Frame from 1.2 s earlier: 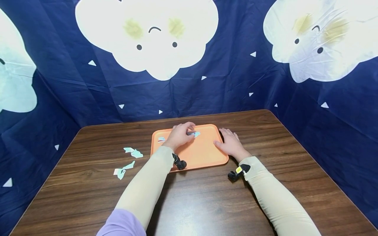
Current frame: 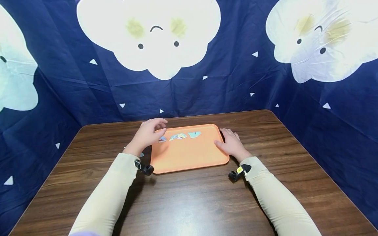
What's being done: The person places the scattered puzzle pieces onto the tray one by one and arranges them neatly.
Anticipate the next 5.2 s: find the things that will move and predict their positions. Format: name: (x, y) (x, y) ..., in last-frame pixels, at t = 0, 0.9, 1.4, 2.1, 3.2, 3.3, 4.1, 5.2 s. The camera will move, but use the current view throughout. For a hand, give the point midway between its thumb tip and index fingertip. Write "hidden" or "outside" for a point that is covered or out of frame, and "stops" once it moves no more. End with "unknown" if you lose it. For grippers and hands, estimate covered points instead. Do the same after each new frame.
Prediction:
small light blue puzzle piece: (129, 149) (129, 149) (129, 149) (129, 149) (133, 142) (135, 141) (152, 134) (172, 129)
left hand: (161, 126) (135, 138) (130, 146) (124, 148) (126, 139) (127, 138) (147, 131) (167, 126)

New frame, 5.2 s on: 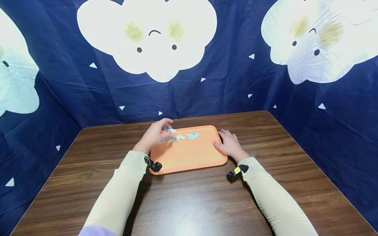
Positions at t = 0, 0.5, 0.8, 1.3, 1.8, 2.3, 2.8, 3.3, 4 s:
small light blue puzzle piece: (171, 130) (182, 129) (186, 127) (194, 127) (202, 130) (206, 133) stops
left hand: (166, 127) (178, 126) (182, 124) (191, 124) (199, 128) (203, 130) (203, 130) (200, 128) (179, 129)

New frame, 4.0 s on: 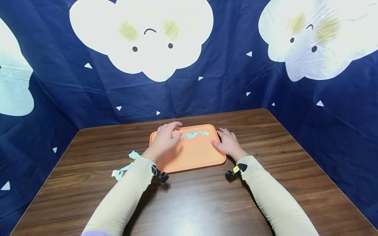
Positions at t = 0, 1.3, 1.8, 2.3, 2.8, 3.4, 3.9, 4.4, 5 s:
wide plain light blue puzzle piece: (134, 155) (134, 155) (134, 155) (134, 155) (136, 156) (146, 150) (155, 148) (159, 147) (163, 148)
left hand: (177, 129) (128, 143) (115, 154) (125, 153) (130, 152) (141, 147) (150, 145) (155, 145) (159, 147)

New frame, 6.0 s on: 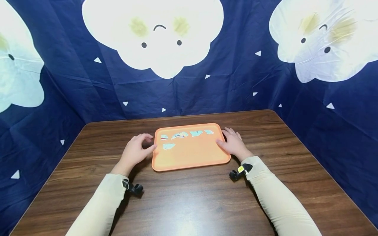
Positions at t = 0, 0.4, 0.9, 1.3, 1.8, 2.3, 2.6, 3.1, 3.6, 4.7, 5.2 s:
light blue puzzle piece with pink corner and dark stripe: (123, 169) (123, 169) (123, 168) (120, 166) (117, 161) (116, 161) (123, 156) (138, 149) (153, 144) (178, 139) (183, 141)
left hand: (148, 142) (130, 149) (120, 161) (119, 164) (117, 160) (116, 160) (121, 155) (137, 147) (151, 143) (176, 139) (182, 140)

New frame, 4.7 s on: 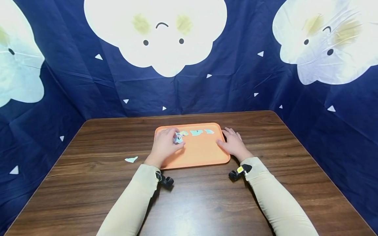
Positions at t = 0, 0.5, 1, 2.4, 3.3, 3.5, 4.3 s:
left hand: (176, 138) (182, 139) (182, 141) (150, 139) (126, 156) (127, 156) (130, 154)

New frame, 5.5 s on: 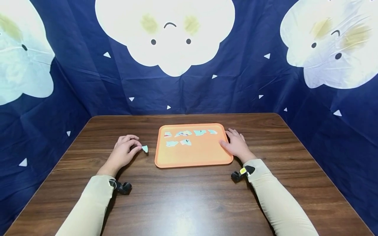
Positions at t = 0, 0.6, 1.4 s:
narrow triangular light blue puzzle piece: (145, 149) (166, 139) hidden
left hand: (136, 148) (156, 140) unknown

